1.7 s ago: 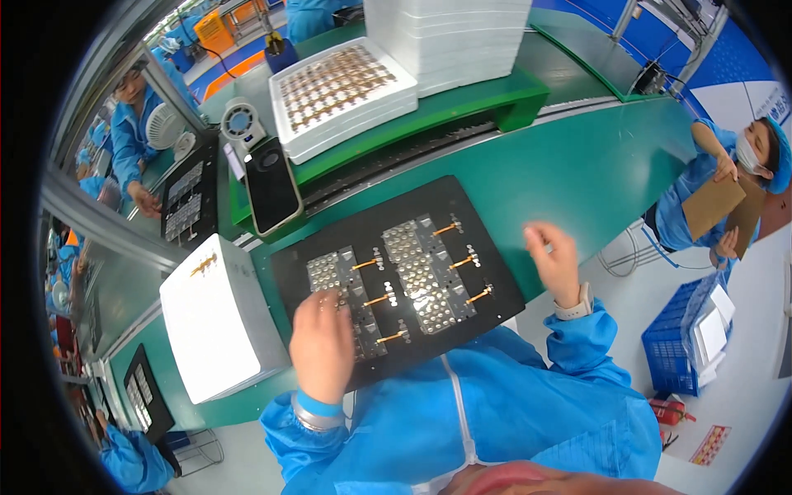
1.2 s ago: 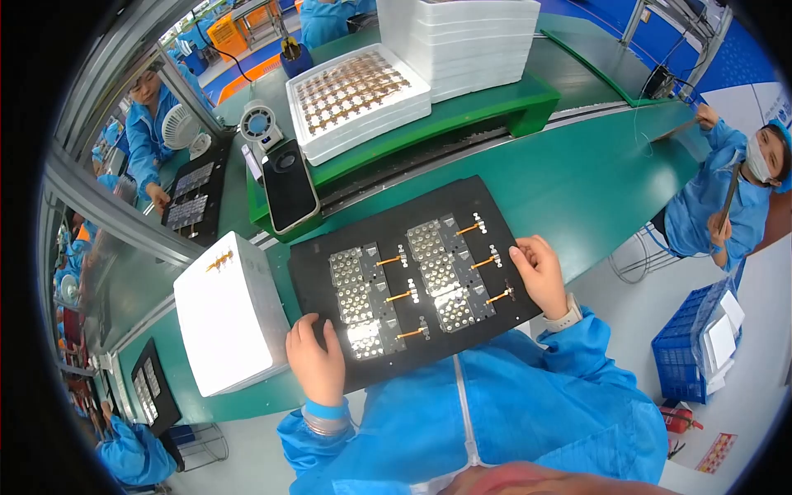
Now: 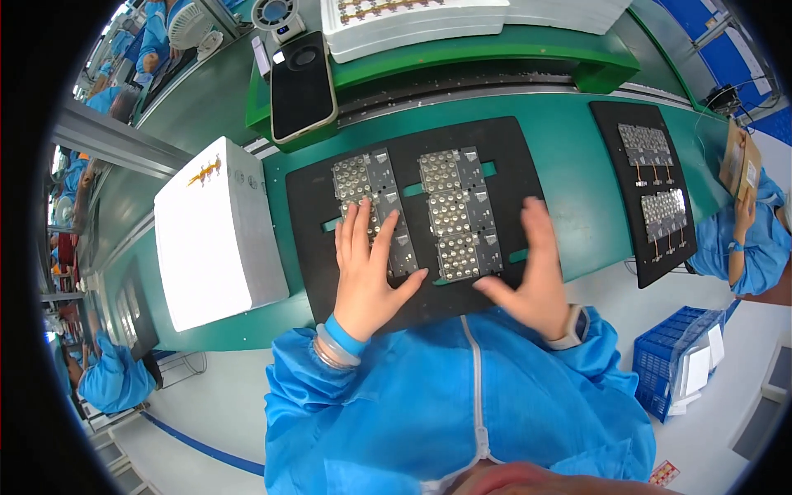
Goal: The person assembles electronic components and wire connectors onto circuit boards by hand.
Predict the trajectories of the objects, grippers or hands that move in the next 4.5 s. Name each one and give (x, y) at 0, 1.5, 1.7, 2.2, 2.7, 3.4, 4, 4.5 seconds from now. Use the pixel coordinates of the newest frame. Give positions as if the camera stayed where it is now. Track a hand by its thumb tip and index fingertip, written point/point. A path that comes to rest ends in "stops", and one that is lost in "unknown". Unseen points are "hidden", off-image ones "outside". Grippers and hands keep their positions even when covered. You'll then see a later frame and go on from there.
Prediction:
black tray with circuit boards: (415, 223) (425, 206) stops
left hand: (415, 273)/(395, 213) (423, 303)/(407, 254) stops
right hand: (479, 287)/(525, 210) (529, 479)/outside (518, 455)/(572, 491) (507, 435)/outside (509, 425)/(591, 492) (515, 428)/(590, 492) (515, 434)/(603, 470) (536, 434)/(614, 492)

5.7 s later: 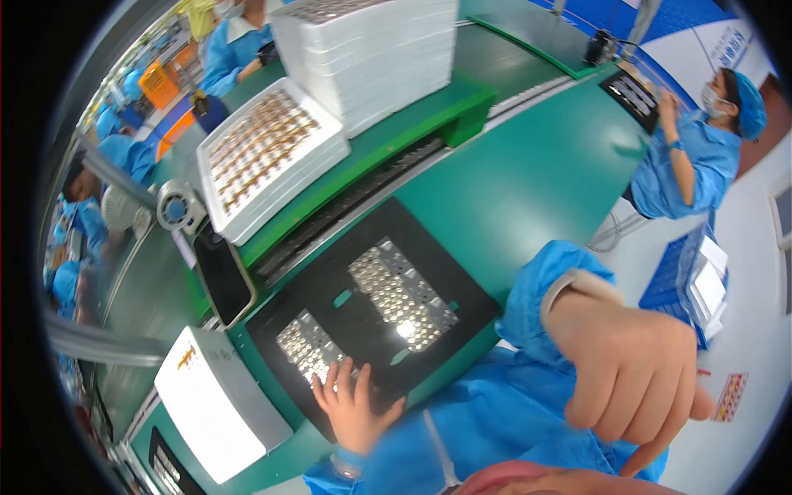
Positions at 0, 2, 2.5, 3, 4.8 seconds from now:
right hand: (712, 413)/(626, 468) (716, 337)/(574, 456) stops

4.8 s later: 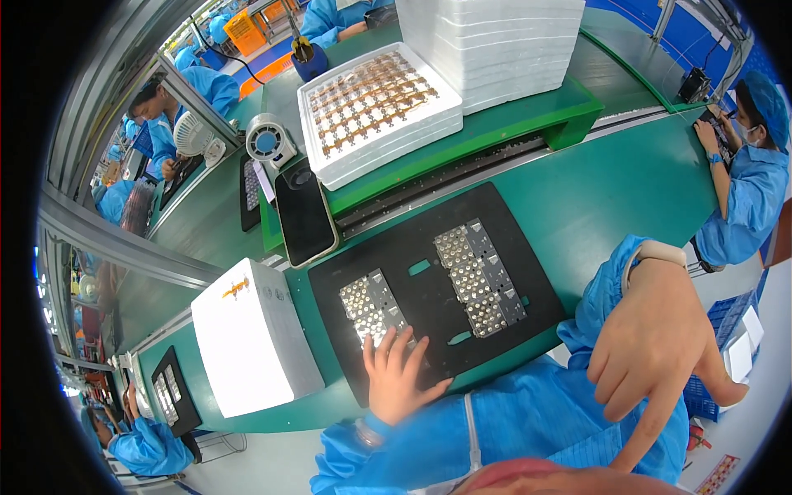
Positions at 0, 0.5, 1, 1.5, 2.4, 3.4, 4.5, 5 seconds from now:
bunch of orange flex cables: (235, 288) (235, 288) (235, 288) (235, 288) (235, 288) (237, 288) (330, 344) (446, 304)
right hand: (744, 385)/(602, 464) (742, 386)/(602, 463) (741, 387)/(600, 464) (738, 390)/(600, 462) (711, 426)/(601, 477) (688, 440)/(591, 477) (709, 435)/(631, 473) (479, 434)/(394, 396)

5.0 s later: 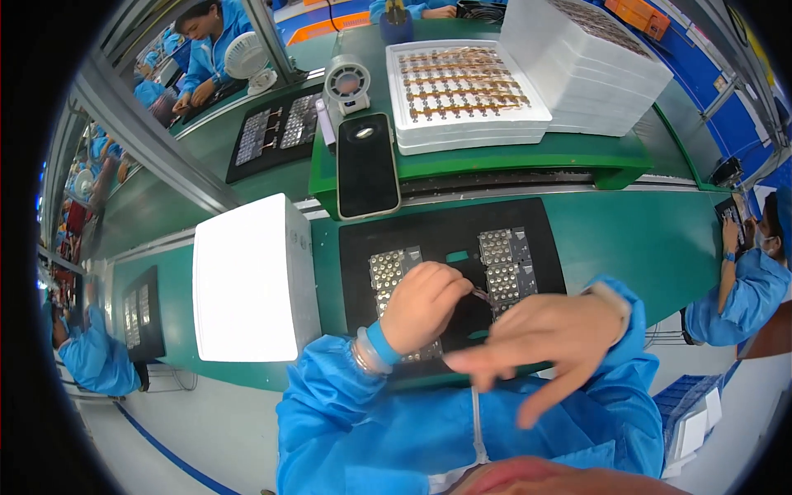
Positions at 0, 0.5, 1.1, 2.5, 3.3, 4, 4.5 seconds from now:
bunch of orange flex cables: (484, 297) (469, 298) (469, 298) hidden (452, 271) (468, 280) (470, 283)
right hand: (517, 426)/(446, 375) (398, 455)/(354, 473) (413, 451)/(377, 399) (415, 432)/(378, 452) (483, 280)/(471, 228) (587, 467)/(627, 470) (596, 468)/(629, 451)

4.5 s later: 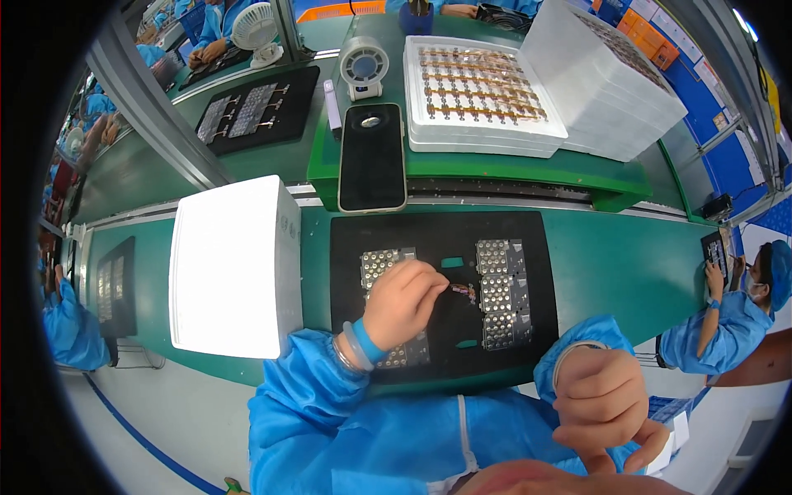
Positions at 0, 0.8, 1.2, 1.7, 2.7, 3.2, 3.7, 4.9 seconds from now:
bunch of orange flex cables: (462, 291) (465, 294) (464, 294) (465, 294) (466, 296) (459, 298) hidden (474, 303)
right hand: (589, 482)/(627, 467) (569, 478)/(620, 465) (563, 476)/(592, 463) (555, 477)/(590, 473) (546, 431)/(514, 387) (528, 303)/outside (580, 303)/(401, 490) outside

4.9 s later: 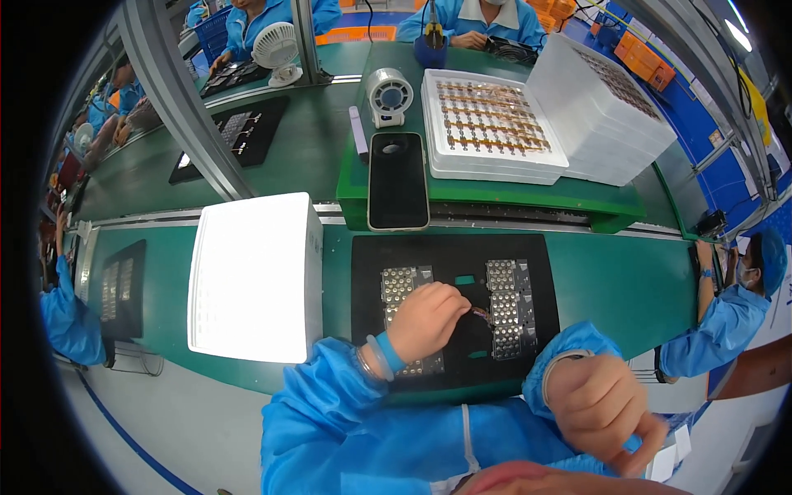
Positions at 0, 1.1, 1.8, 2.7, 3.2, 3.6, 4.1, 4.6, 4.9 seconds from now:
bunch of orange flex cables: (483, 314) hidden (474, 280) (465, 287) (463, 282) (463, 284) (482, 280) (479, 311) (468, 320)
left hand: (462, 311)/(465, 306) (454, 304)/(455, 297) (426, 298)/(421, 280) (398, 311)/(400, 299) (407, 323)/(413, 295) (407, 323)/(416, 295) (406, 319)/(423, 292) (437, 327)/(444, 314) (413, 338)/(421, 322)
right hand: (615, 480)/(610, 467) (450, 319)/(444, 273) (452, 287)/(447, 294) (442, 296)/(445, 303) (438, 288)/(448, 299) (439, 288)/(447, 300) (466, 289)/(467, 288) (456, 319)/(453, 324) (448, 326)/(450, 332)

